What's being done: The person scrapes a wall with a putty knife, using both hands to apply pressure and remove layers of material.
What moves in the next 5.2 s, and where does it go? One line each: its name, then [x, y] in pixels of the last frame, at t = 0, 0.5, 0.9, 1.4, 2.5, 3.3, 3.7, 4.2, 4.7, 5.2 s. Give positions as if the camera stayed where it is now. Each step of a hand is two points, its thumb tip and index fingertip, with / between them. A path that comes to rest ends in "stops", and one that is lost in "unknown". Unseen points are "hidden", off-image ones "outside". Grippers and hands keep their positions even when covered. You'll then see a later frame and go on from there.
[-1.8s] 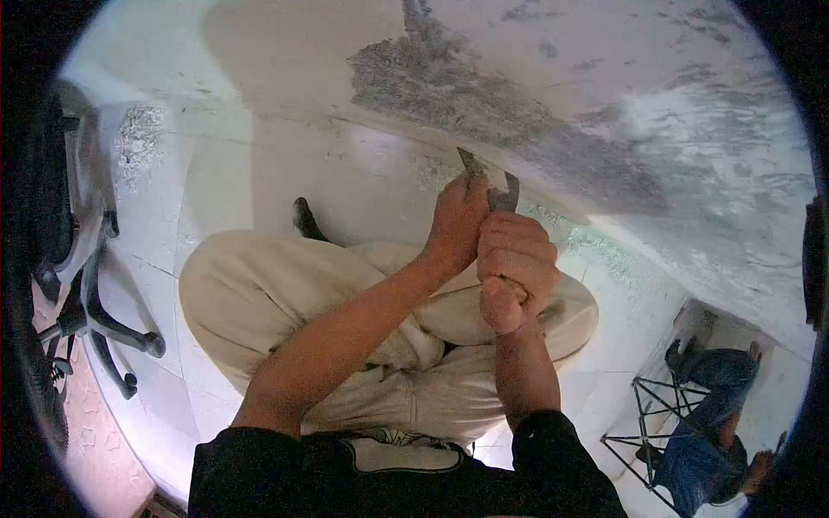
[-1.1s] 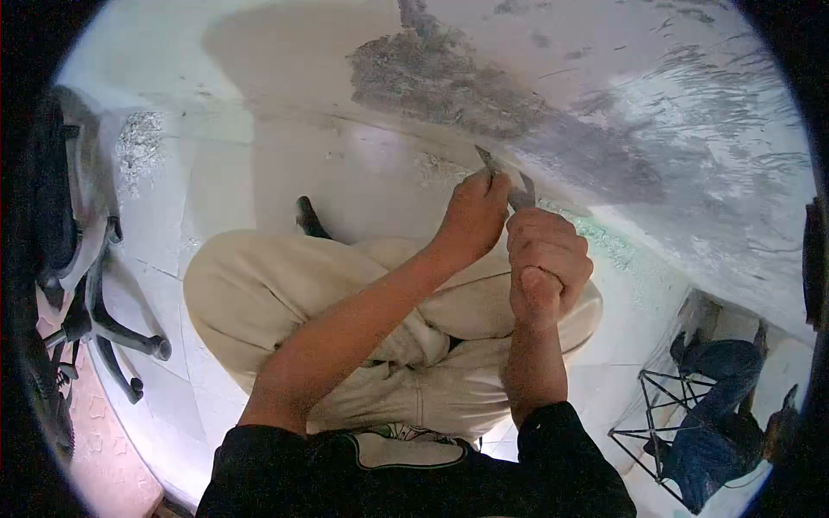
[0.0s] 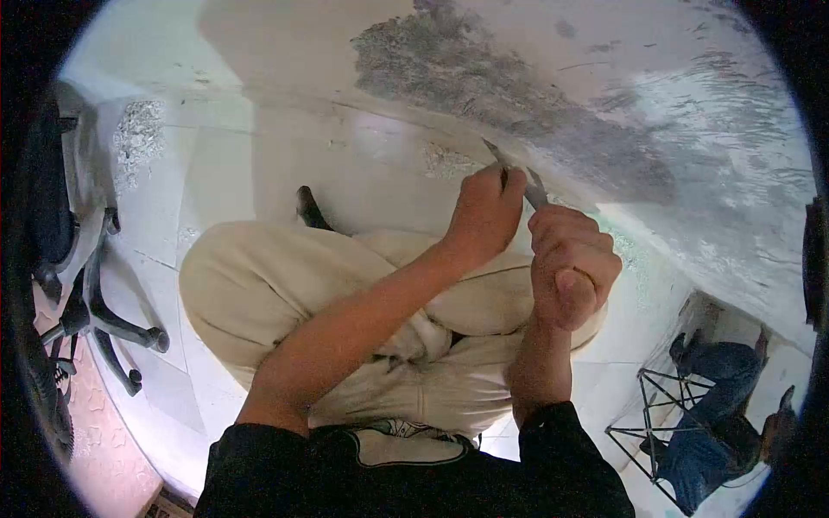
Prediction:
putty knife with wooden handle: [535, 197] [516, 189] [530, 193] [523, 191] [515, 191] [508, 186] [497, 186] [498, 188] [530, 187] [536, 198]
left hand: [519, 181]/[508, 186] [502, 180]/[493, 178] [509, 181]/[503, 182] [505, 169]/[492, 179] [496, 189]/[492, 175] [498, 190]/[489, 172] [488, 191]/[482, 175] [493, 185]/[482, 175] [515, 183]/[502, 181] [520, 182]/[510, 176]
right hand: [572, 279]/[551, 272] [531, 241]/[523, 243] [553, 268]/[536, 261] [539, 253]/[526, 255] [533, 269]/[516, 259] [514, 234]/[510, 238] [510, 237]/[500, 234] [519, 231]/[505, 230] [553, 266]/[538, 261] [566, 290]/[545, 275]

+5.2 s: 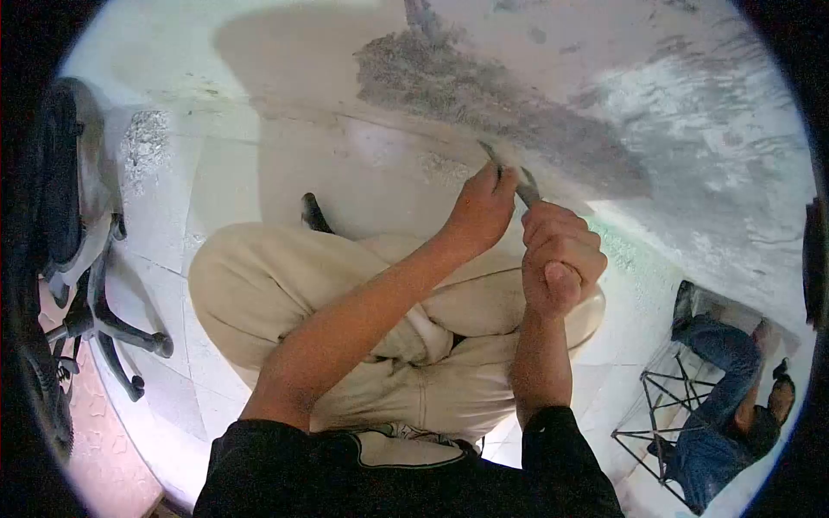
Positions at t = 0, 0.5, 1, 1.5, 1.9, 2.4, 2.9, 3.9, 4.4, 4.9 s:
putty knife with wooden handle: [528, 196] [528, 193] [534, 197] [514, 194] [534, 196] [532, 195] [530, 197] [548, 201] [537, 197] [558, 214]
left hand: [514, 183]/[505, 179] [513, 189]/[511, 176] [509, 196]/[512, 177] [494, 195]/[497, 180] [517, 211]/[524, 191] [517, 198]/[512, 192] [513, 206]/[518, 193] [542, 196]/[533, 194] [526, 186]/[523, 194] [551, 195]/[540, 189]
right hand: [558, 274]/[540, 265] [557, 260]/[544, 257] [540, 273]/[531, 265] [516, 240]/[518, 246] [537, 272]/[530, 263] [537, 271]/[528, 264] [546, 270]/[533, 264] [552, 294]/[554, 281] [526, 276]/[532, 268] [546, 307]/[546, 298]

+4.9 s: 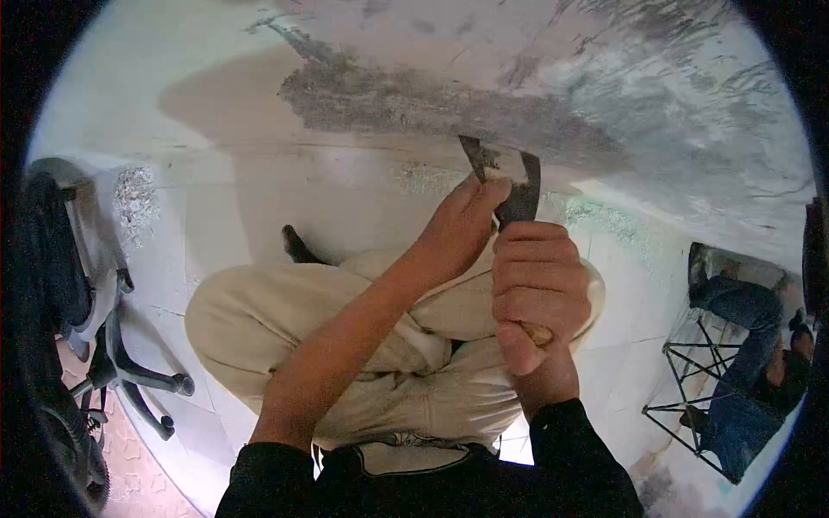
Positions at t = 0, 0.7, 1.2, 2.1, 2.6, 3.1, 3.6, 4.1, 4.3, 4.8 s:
putty knife with wooden handle: [517, 210] [492, 198] [498, 198] [481, 192] [493, 197] [491, 195] [469, 186] [486, 193] [487, 194] [488, 200]
left hand: [511, 188]/[505, 183] [472, 179]/[481, 181] [488, 208]/[492, 187] [473, 192]/[471, 184] [481, 208]/[481, 175] [480, 207]/[480, 180] [462, 177]/[470, 186] [477, 180]/[476, 184] [480, 182]/[482, 184] [478, 195]/[481, 185]
right hand: [499, 321]/[509, 306] [469, 283]/[487, 279] [468, 287]/[484, 280] [466, 268]/[478, 266] [476, 298]/[483, 283] [487, 273]/[484, 263] [477, 234]/[474, 234] [481, 270]/[483, 257] [481, 276]/[481, 261] [482, 279]/[486, 267]

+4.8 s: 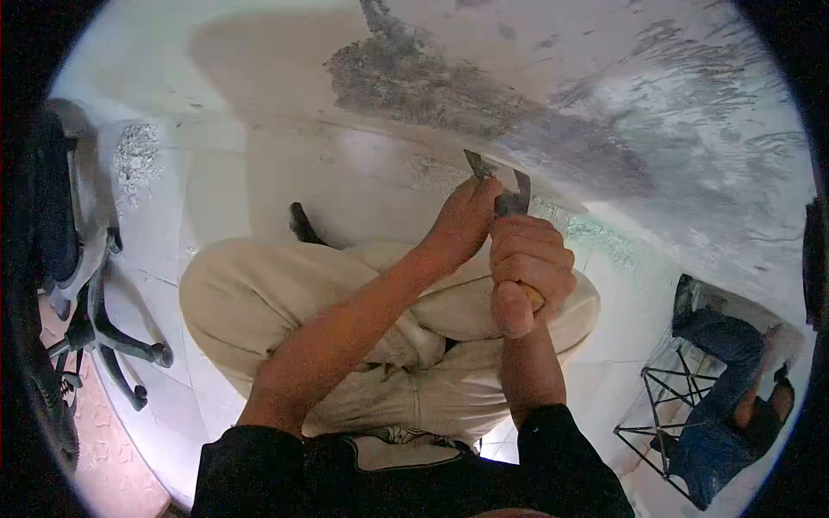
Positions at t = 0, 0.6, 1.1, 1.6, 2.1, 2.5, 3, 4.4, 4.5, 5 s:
putty knife with wooden handle: [510, 205] [506, 199] [520, 207] [525, 208] [518, 203] [538, 218] [518, 207] [502, 242] [499, 243] [514, 226]
left hand: [496, 199]/[498, 189] [485, 205]/[490, 184] [495, 207]/[499, 187] [505, 213]/[513, 195] [507, 199]/[513, 185] [521, 197]/[524, 192] [510, 207]/[511, 189] [503, 213]/[506, 215] [503, 213]/[511, 220] [511, 204]/[512, 213]
right hand: [509, 279]/[505, 269] [505, 277]/[498, 266] [513, 296]/[508, 282] [521, 288]/[514, 277] [507, 279]/[508, 277] [509, 333]/[518, 305] [495, 282]/[506, 278] [528, 267]/[524, 238] [525, 261]/[520, 234] [526, 238]/[513, 243]

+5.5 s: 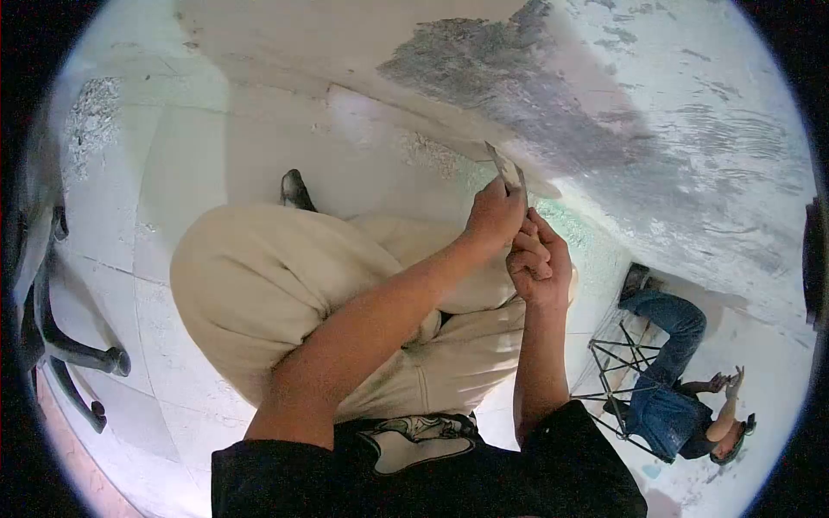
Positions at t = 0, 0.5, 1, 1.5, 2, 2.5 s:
putty knife with wooden handle: [521, 202] [485, 183] [500, 189] stops
left hand: [518, 186]/[514, 197] [472, 157]/[473, 170] [489, 163]/[480, 169] [486, 164]/[478, 170] [485, 163]/[474, 169] [490, 168]/[479, 173]
right hand: [536, 214]/[533, 219] [505, 189]/[502, 188] [517, 196]/[522, 198] [514, 196]/[512, 194] [513, 191]/[518, 197] [516, 193]/[521, 203]

